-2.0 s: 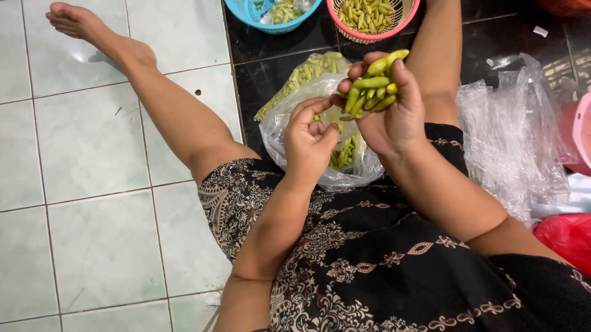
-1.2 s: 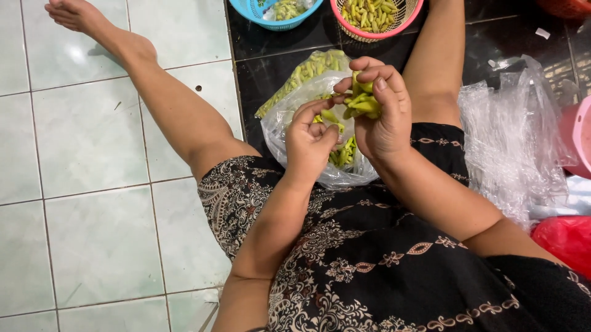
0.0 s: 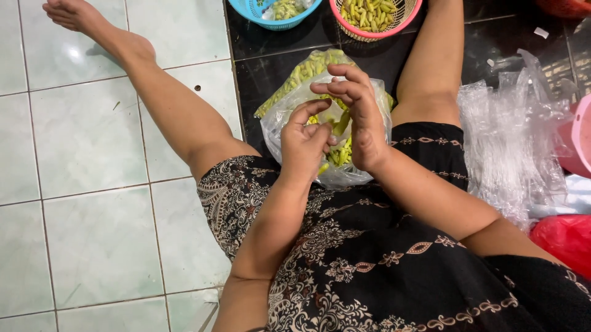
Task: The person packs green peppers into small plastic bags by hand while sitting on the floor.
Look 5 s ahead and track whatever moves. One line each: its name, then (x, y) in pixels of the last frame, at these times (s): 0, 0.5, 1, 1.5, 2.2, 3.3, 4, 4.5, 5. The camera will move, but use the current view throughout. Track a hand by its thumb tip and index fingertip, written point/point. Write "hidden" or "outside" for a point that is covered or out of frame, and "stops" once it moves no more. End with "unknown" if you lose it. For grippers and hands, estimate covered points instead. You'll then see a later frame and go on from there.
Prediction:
small clear plastic bag: (333, 122) (332, 124) (335, 123) (316, 118) (325, 118) (334, 124) (383, 100) (358, 111) (359, 91)
left hand: (328, 126)/(329, 106) (323, 126)/(325, 101) (318, 129)/(330, 110) (304, 123)/(309, 97) (311, 122)/(317, 94) (269, 103)/(266, 91) (389, 116)/(408, 95) (373, 98)/(379, 103) (367, 105)/(358, 93)
right hand: (364, 139)/(326, 87) (340, 114)/(329, 96) (345, 107)/(349, 89) (326, 169)/(324, 165) (338, 99)/(336, 91) (342, 92)/(325, 104) outside/(370, 15) (381, 99)/(320, 88) (401, 62)/(407, 58)

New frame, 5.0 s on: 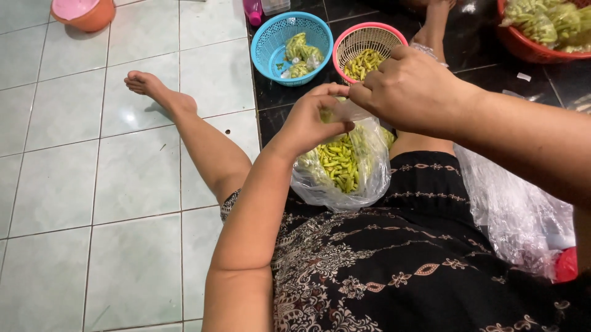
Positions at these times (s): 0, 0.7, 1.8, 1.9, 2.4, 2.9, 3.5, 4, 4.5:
small clear plastic bag: (344, 116) (326, 112) (329, 88) (332, 96) (335, 125) (344, 126) (346, 141) (337, 149) (325, 140)
left hand: (352, 127)/(345, 119) (345, 104)/(341, 103) (327, 70)/(325, 71) (333, 77)/(330, 77) (345, 112)/(338, 106) (350, 112)/(339, 107) (355, 127)/(344, 119) (337, 125)/(335, 122) (323, 125)/(327, 119)
right hand: (372, 92)/(376, 89) (421, 83)/(429, 81) (344, 83)/(347, 87) (348, 79)/(353, 81) (345, 95)/(349, 91) (376, 102)/(353, 84) (348, 131)/(350, 122) (343, 140)/(345, 135) (325, 127)/(332, 135)

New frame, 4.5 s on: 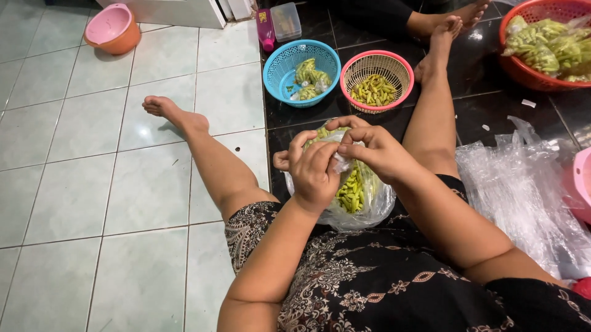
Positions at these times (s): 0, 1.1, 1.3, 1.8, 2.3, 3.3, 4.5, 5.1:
large clear bag of green peppers: (353, 189) (353, 189) (353, 189) (348, 179) (347, 169) (351, 171) (346, 166) (346, 148)
small clear plastic bag: (339, 164) (326, 121) (305, 59) (283, 68) stops
left hand: (338, 152)/(341, 145) (302, 140)/(290, 132) (310, 158)/(274, 138) (291, 156)/(288, 150) (294, 138)/(291, 134) (303, 152)/(302, 147) (294, 154)/(292, 149) (296, 116)/(292, 112)
right hand: (339, 151)/(345, 158) (327, 72)/(332, 73) (308, 31)/(315, 30) (362, 215)/(348, 180) (386, 190)/(381, 192) (384, 138)/(386, 144) (342, 188)/(344, 184) (366, 180)/(364, 181)

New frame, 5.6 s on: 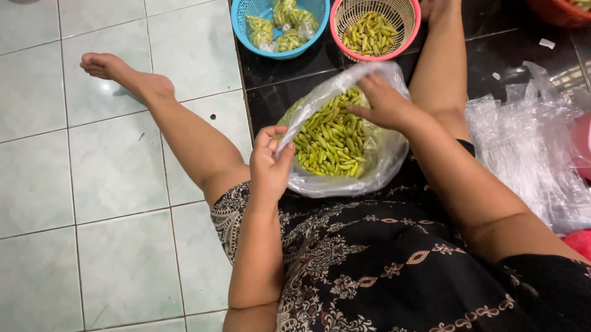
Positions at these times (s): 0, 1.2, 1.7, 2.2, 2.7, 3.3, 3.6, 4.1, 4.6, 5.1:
small clear plastic bag: hidden (585, 119) outside (439, 122) (343, 132) (349, 159) (379, 147) (361, 139) (351, 149) (281, 149)
left hand: (293, 145)/(289, 131) (236, 169)/(206, 162) (270, 160)/(258, 150) (371, 185)/(369, 173) (356, 182)/(356, 172) (372, 201)/(374, 199) (391, 217)/(377, 195) (353, 170)/(354, 173) (337, 168)/(345, 178) (258, 167)/(265, 138)
right hand: (347, 116)/(357, 84) (565, 114)/(563, 114) outside (504, 87)/(501, 75) (371, 196)/(376, 174) (400, 181)/(393, 177) (414, 169)/(405, 178) (371, 168)/(395, 151) (369, 131)/(369, 125) (327, 128)/(322, 107)

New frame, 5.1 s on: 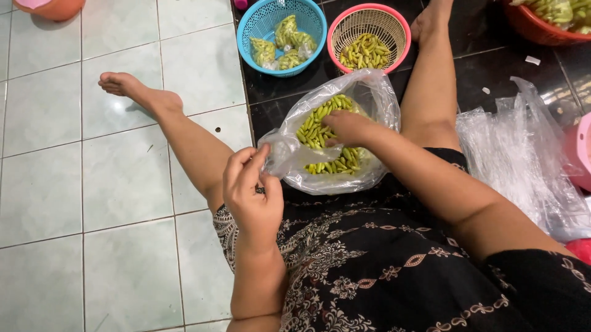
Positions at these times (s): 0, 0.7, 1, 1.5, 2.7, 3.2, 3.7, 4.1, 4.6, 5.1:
small clear plastic bag: (284, 155) (287, 168) (287, 172) (282, 174) (286, 158) (284, 154) (328, 146) (341, 140) (339, 143) (335, 143)
handful of green peppers: hidden hidden hidden hidden (344, 130) (347, 133) (372, 112) (366, 108) (354, 127) hidden
left hand: (263, 172)/(271, 145) (269, 184)/(280, 160) (269, 187)/(280, 164) (265, 190)/(275, 166) (266, 171)/(276, 149) (267, 167)/(278, 145) (308, 159)/(319, 135) (329, 151)/(334, 130) (332, 153)/(332, 133) (326, 152)/(327, 132)
right hand: (327, 142)/(322, 123) (314, 151)/(302, 136) (320, 150)/(306, 139) (323, 170)/(307, 137) (351, 109)/(338, 115) (358, 109)/(345, 113) (388, 86)/(368, 86) (374, 90)/(367, 84) (367, 102)/(365, 100) (390, 116)/(352, 117)

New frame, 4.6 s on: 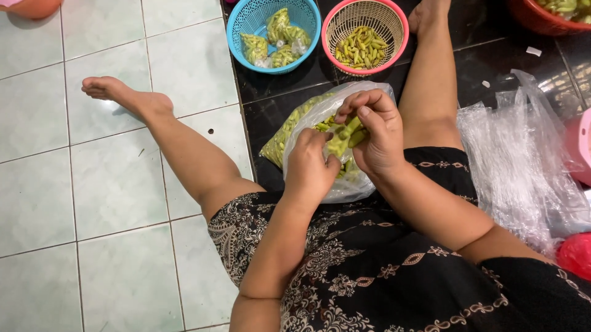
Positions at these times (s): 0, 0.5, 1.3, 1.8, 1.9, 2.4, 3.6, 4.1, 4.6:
small clear plastic bag: (336, 148) (332, 148) (293, 144) (295, 151) (296, 151) (291, 153) (325, 148) (316, 143) (297, 146)
handful of green peppers: hidden hidden hidden hidden hidden (333, 135) (343, 125) (337, 135) hidden
left hand: (329, 158)/(328, 138) (323, 158)/(323, 137) (280, 159)/(277, 136) (277, 166)/(283, 150) (277, 168)/(284, 156) (274, 172)/(280, 154) (311, 160)/(314, 140) (305, 158)/(305, 137) (284, 161)/(282, 139)
right hand: (363, 107)/(360, 104) (387, 122)/(347, 122) (329, 160)/(319, 143) (331, 163)/(319, 150) (331, 162)/(318, 150) (333, 150)/(327, 132) (359, 100)/(348, 96) (358, 106)/(334, 105) (333, 144)/(332, 147)

